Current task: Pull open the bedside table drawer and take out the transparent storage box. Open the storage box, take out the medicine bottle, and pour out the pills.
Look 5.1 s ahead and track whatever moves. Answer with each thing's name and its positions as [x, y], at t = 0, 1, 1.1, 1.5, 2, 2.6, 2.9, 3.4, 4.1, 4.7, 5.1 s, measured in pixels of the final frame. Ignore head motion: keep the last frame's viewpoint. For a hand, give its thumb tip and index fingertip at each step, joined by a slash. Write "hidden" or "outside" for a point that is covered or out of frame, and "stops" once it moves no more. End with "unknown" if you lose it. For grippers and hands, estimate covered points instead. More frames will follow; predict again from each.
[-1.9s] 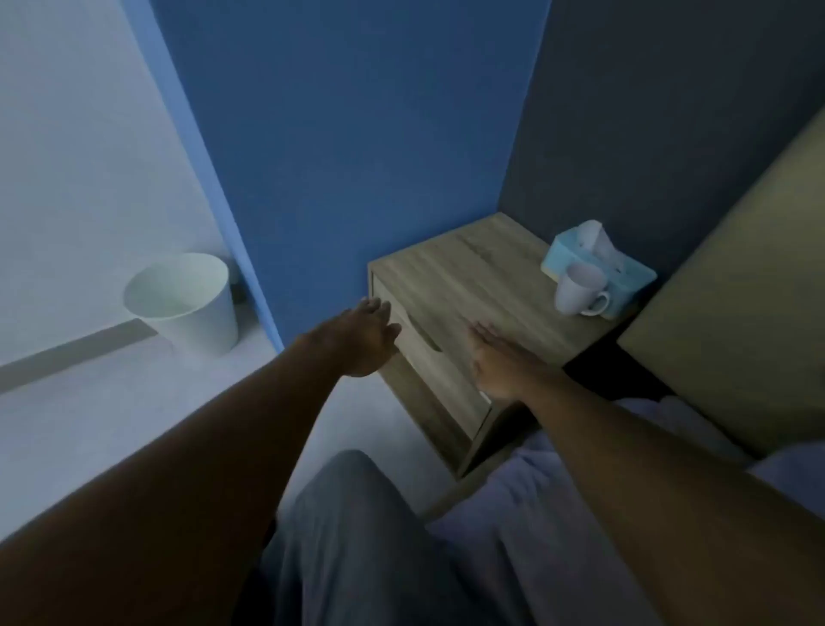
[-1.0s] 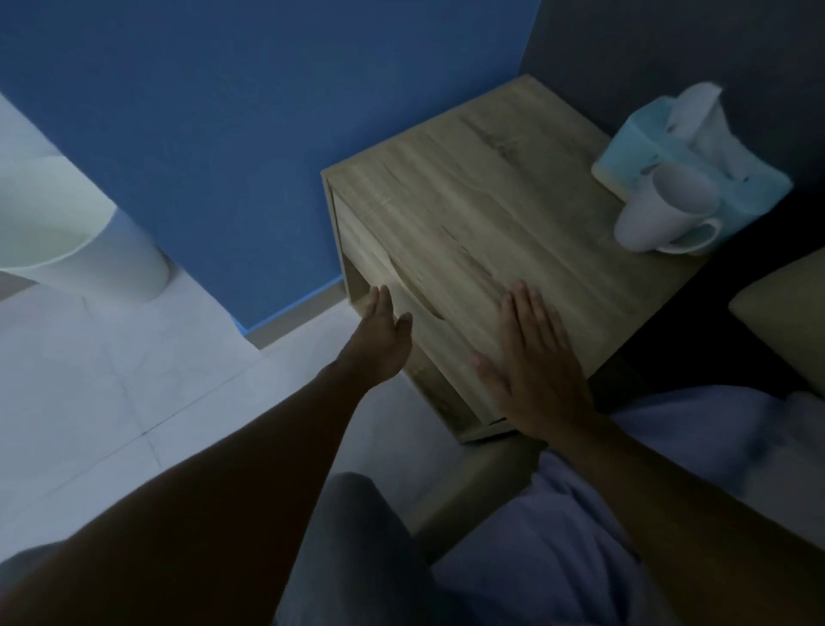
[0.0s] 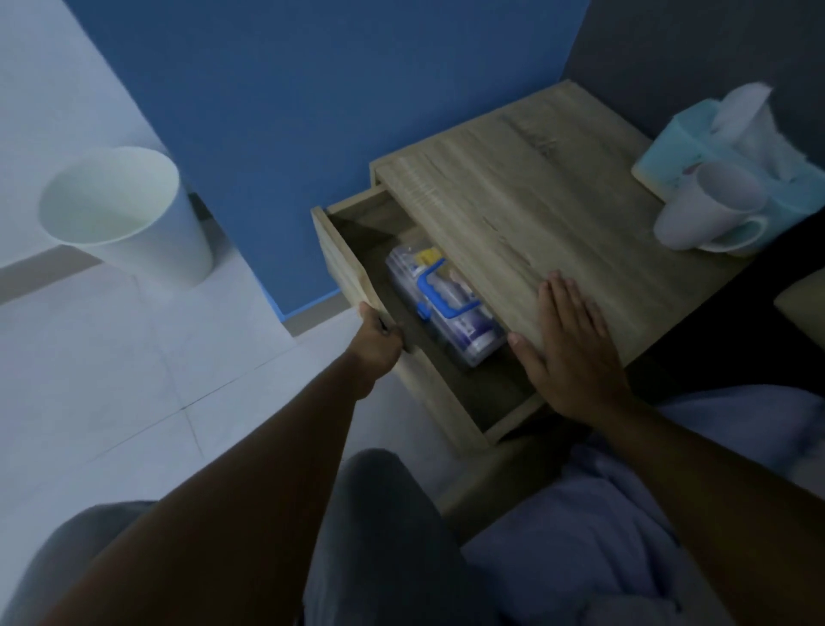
wooden drawer: [393, 338] [333, 370] stops
clear storage box with blue handle: [445, 303] [445, 303] [445, 303] [445, 303] [409, 328] [423, 211] [452, 142] [465, 154] [453, 137] stops
round pink jar cap: hidden [408, 305] [408, 305] [408, 305] [404, 301] [417, 173] [452, 97] [465, 118] [466, 110] stops
left hand: [401, 327]/[385, 300] [354, 351]/[315, 309] [350, 337]/[307, 272] [372, 303]/[362, 257] [366, 299]/[349, 266] [353, 147]/[320, 115] [396, 70]/[354, 46] [418, 95]/[390, 75] [429, 134]/[418, 159] [413, 170]/[407, 171] [409, 186]/[392, 156]
right hand: [517, 335]/[549, 288] [511, 334]/[542, 288] [472, 361]/[485, 308] [437, 364]/[482, 324] [449, 353]/[482, 342] [487, 234]/[509, 230] [527, 149]/[546, 158] [529, 161]/[547, 163] [470, 165]/[537, 121] [460, 199]/[535, 122] [458, 194]/[532, 123]

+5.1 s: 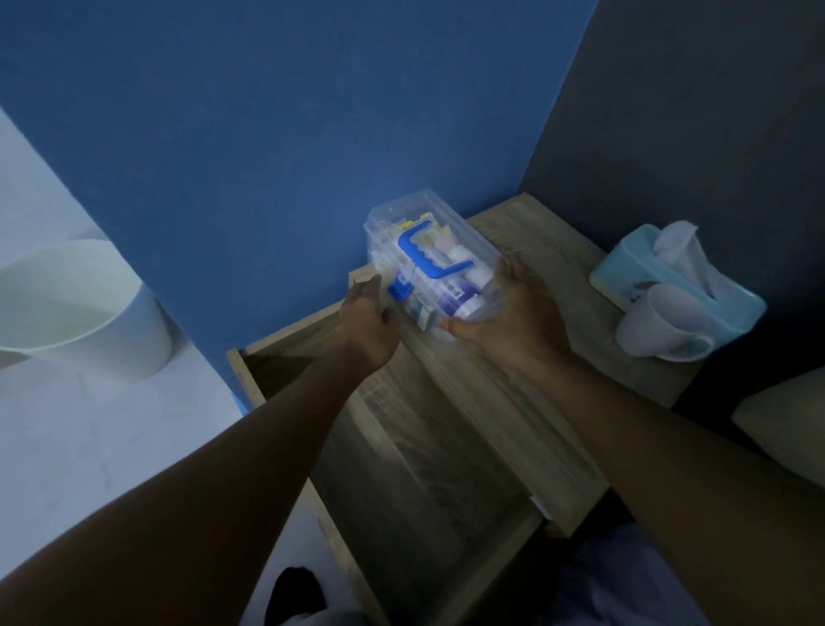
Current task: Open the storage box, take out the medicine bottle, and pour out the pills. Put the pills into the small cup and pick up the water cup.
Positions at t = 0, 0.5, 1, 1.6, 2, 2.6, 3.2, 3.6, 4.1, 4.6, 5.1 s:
small clear pill jar: hidden hidden hidden hidden [441, 241] [496, 274] [569, 327] [564, 333] [563, 361] [546, 378] [531, 390]
round pink jar cap: [445, 241] [445, 241] [445, 241] [442, 239] [440, 234] [508, 264] [589, 318] [595, 324] [585, 354] [621, 339] [582, 432]
left hand: [390, 306]/[373, 275] [406, 328]/[414, 261] [403, 330]/[413, 264] [412, 331]/[414, 263] [409, 327]/[411, 265] [477, 264]/[493, 271] [543, 300]/[582, 310] [541, 321]/[569, 324] [542, 345]/[576, 354] [531, 367]/[552, 359] [546, 395]/[535, 368]
right hand: [439, 319]/[503, 253] [564, 205]/[562, 202] [546, 278]/[571, 268] [443, 247]/[441, 230] [438, 241]/[441, 229] [501, 276]/[498, 248] [594, 328]/[569, 283] [572, 327]/[571, 312] [577, 354]/[572, 350] [602, 352]/[610, 326] [570, 427]/[573, 426]

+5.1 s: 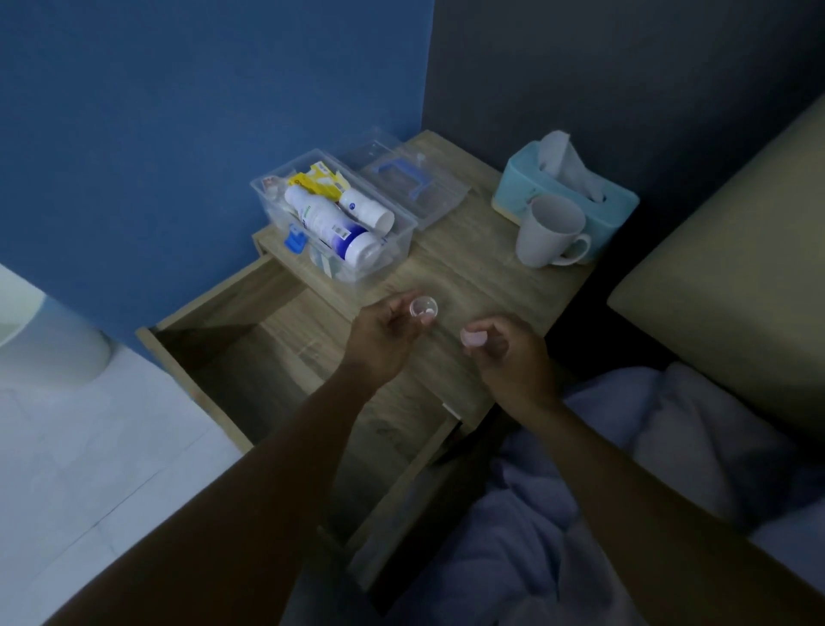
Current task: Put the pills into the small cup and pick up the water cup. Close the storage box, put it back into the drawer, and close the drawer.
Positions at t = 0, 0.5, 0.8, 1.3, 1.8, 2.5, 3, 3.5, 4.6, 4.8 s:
small clear pill jar: [423, 310] [439, 319] stops
white mug: [549, 231] [549, 231] [549, 231] [549, 231] [543, 228] [489, 266] [481, 278] [467, 277] [374, 246] [374, 246]
left hand: [433, 311]/[426, 290] [443, 320]/[441, 295] [431, 334]/[422, 291] [419, 359]/[403, 317] [428, 358]/[399, 336] [424, 363]/[404, 317] [421, 361]/[402, 316] [398, 353]/[387, 315] [311, 280]/[296, 218] [307, 286]/[295, 221]
right hand: [466, 337]/[468, 335] [473, 361]/[483, 317] [469, 366]/[483, 315] [515, 284]/[515, 257] [526, 240]/[555, 195] [472, 294]/[492, 224] [469, 304]/[488, 238] [450, 264]/[460, 227] [454, 122]/[449, 147] [398, 139]/[414, 142]

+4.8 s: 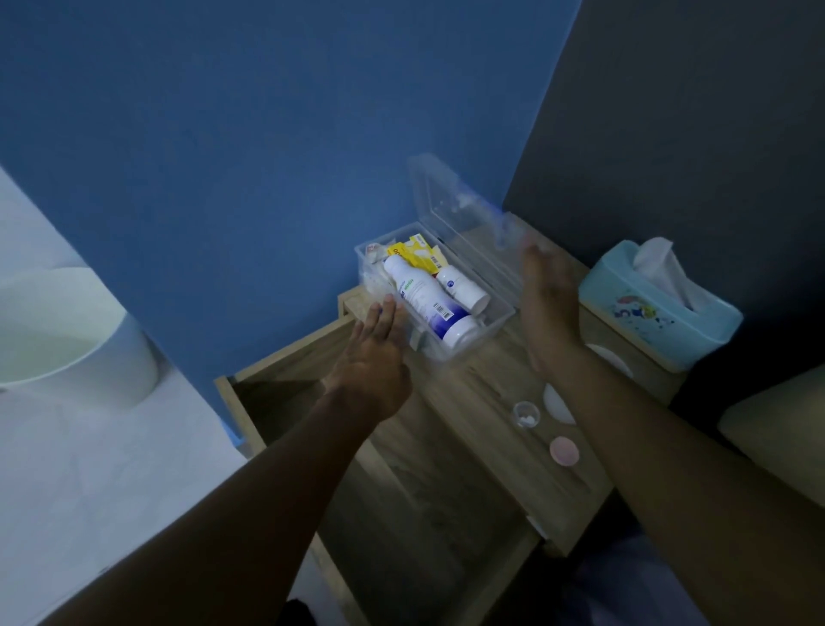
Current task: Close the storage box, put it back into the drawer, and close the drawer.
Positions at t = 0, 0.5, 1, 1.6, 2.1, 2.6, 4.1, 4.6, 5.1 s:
clear storage box with blue handle: [433, 289] [428, 283] [432, 282] [431, 282] [431, 282] [431, 283] [384, 426] [387, 466] [383, 465]
left hand: [399, 362]/[399, 295] [386, 345]/[378, 299] [398, 316]/[382, 298] [387, 310]/[379, 297] [394, 298]/[388, 283] [421, 340]/[388, 284] [323, 349]/[295, 349] [341, 417]/[325, 395] [341, 429]/[323, 398]
right hand: [529, 238]/[531, 237] [442, 336]/[459, 295] [440, 335]/[447, 291] [442, 346]/[449, 297] [444, 356]/[449, 300] [444, 349]/[447, 297] [450, 449]/[488, 422] [434, 500]/[477, 478] [423, 494]/[464, 473]

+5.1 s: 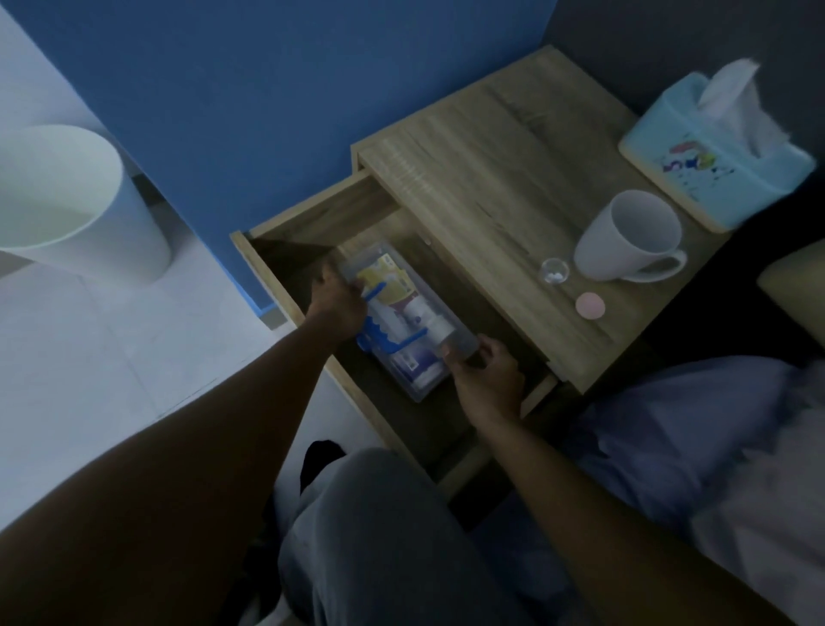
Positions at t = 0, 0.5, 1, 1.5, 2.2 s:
wooden drawer: [331, 372] [331, 372] [339, 372] [403, 321] [437, 275]
left hand: [362, 286]/[341, 258] [351, 332]/[301, 264] [339, 348]/[321, 320] [407, 303]/[381, 276] [453, 282]/[412, 236]
right hand: [444, 345]/[484, 330] [520, 358]/[514, 329] [548, 376]/[533, 323] [554, 371]/[534, 324] [548, 365]/[534, 324]

